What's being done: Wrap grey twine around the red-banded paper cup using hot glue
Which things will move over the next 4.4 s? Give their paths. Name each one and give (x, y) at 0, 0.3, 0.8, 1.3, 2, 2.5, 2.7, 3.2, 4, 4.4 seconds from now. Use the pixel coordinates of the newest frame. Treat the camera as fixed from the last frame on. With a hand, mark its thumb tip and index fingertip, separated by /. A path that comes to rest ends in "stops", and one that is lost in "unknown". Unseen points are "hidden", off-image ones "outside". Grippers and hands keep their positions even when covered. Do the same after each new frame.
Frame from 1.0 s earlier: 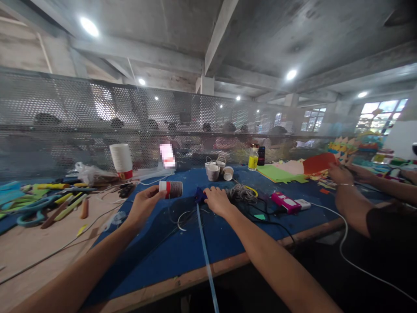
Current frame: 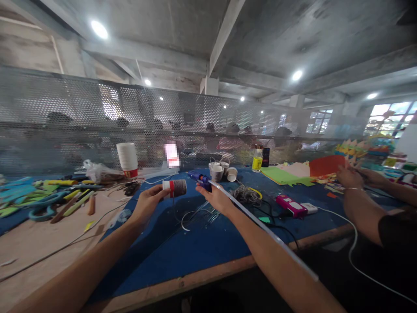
blue hot glue gun with long glue stick: (203, 182) (199, 185) (197, 188) stops
right hand: (198, 187)/(198, 184) (193, 191)/(194, 191) (191, 194)/(200, 193) (190, 195)/(200, 194) (191, 195)/(200, 194) (191, 195)/(199, 194) stops

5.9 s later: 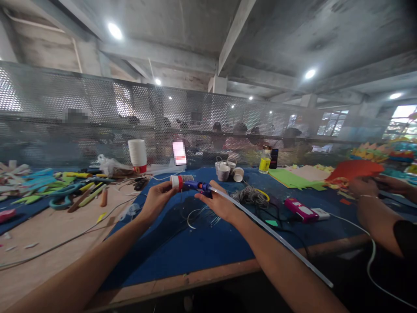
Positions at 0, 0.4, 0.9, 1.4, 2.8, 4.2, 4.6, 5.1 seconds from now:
red-banded paper cup wrapped in twine: (182, 183) (182, 182) (181, 182) (181, 188) (177, 202) stops
blue hot glue gun with long glue stick: (202, 187) (202, 188) (202, 188) (204, 185) (204, 180) (198, 182) stops
left hand: (181, 187)/(183, 183) (181, 187)/(183, 184) (180, 187)/(182, 183) (180, 189)/(180, 184) (207, 191)/(208, 191) (202, 192)/(203, 186) stops
right hand: (197, 195)/(204, 194) (197, 196)/(205, 195) (197, 195)/(205, 195) (199, 192)/(199, 192) (200, 187)/(197, 181) (224, 189)/(225, 193) (224, 188)/(225, 190) (222, 188)/(223, 187)

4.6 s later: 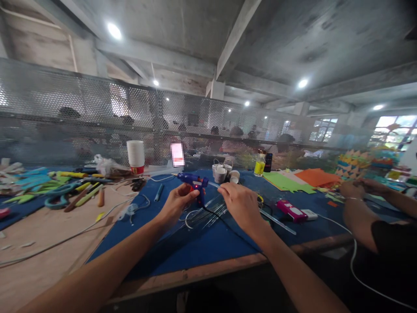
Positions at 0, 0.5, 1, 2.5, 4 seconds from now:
red-banded paper cup wrapped in twine: (179, 200) (179, 200) (179, 200) (179, 200) (183, 183)
blue hot glue gun with long glue stick: (197, 183) (196, 181) (196, 181) (205, 167) (210, 172)
left hand: (200, 192)/(201, 187) (199, 191)/(200, 187) (199, 192)/(199, 187) (192, 182)/(194, 179) (177, 186)/(178, 185)
right hand: (221, 189)/(222, 191) (220, 189)/(221, 188) (220, 189)/(221, 191) (199, 178)/(200, 176) (205, 180)/(201, 178)

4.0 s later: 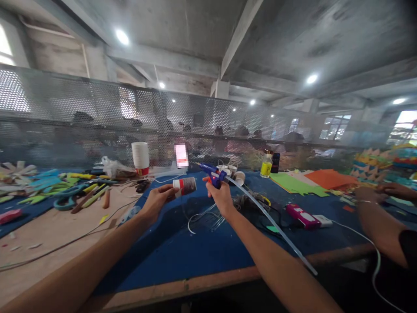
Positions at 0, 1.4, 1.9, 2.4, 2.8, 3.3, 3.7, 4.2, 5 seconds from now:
blue hot glue gun with long glue stick: (214, 174) (192, 192) (192, 193) (192, 193) (192, 193) (191, 194) (190, 195) (191, 194) (213, 186)
right hand: (208, 183)/(204, 180) (192, 198)/(196, 199) (192, 199)/(195, 198) (192, 198)/(195, 198) (192, 199)/(195, 199) (190, 200)/(195, 201) (190, 201)/(195, 202) (191, 200)/(195, 200) (217, 195)/(221, 186)

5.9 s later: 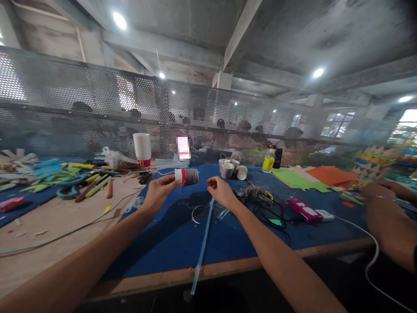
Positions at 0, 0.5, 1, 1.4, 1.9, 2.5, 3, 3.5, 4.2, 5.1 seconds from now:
red-banded paper cup wrapped in twine: (186, 177) (189, 178) (192, 187) (195, 191) (196, 193) (196, 194) (197, 193) (197, 192) (197, 193) (193, 186)
grey twine strand: (196, 211) (190, 196) (196, 210) stops
left hand: (182, 181)/(183, 176) (185, 182)/(187, 177) (190, 187)/(193, 186) (194, 192)/(196, 190) (193, 192)/(196, 192) (193, 193)/(195, 193) (193, 194)/(196, 193) (193, 194)/(195, 195) (194, 195)/(195, 195) (186, 184)/(188, 185)
right hand: (210, 188)/(208, 183) (188, 202)/(184, 198) (198, 186)/(197, 188) (201, 183)/(200, 186) (203, 182)/(203, 185) (204, 182)/(204, 185) (204, 182)/(205, 185) (205, 182)/(206, 185) (206, 182)/(207, 185) (196, 193)/(200, 175)

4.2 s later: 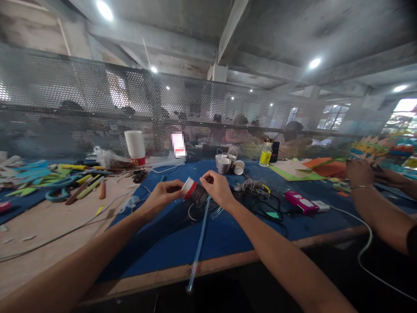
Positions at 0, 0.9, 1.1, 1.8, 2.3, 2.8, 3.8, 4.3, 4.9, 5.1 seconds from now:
red-banded paper cup wrapped in twine: (193, 190) (188, 183) (187, 183) (176, 173) stops
blue hot glue gun with long glue stick: (231, 189) (231, 189) (231, 189) (231, 189) (212, 183) (212, 170) (198, 175) stops
left hand: (189, 192)/(190, 193) (181, 182)/(183, 182) (180, 181)/(182, 183) (172, 177)/(174, 175) (172, 178)/(173, 176) unknown
right hand: (202, 179)/(203, 182) (192, 190)/(196, 172) (201, 176)/(197, 173) (208, 176)/(205, 176) (218, 187)/(220, 182) (215, 176)/(218, 168) (195, 183)/(198, 180) (195, 184)/(199, 183) stops

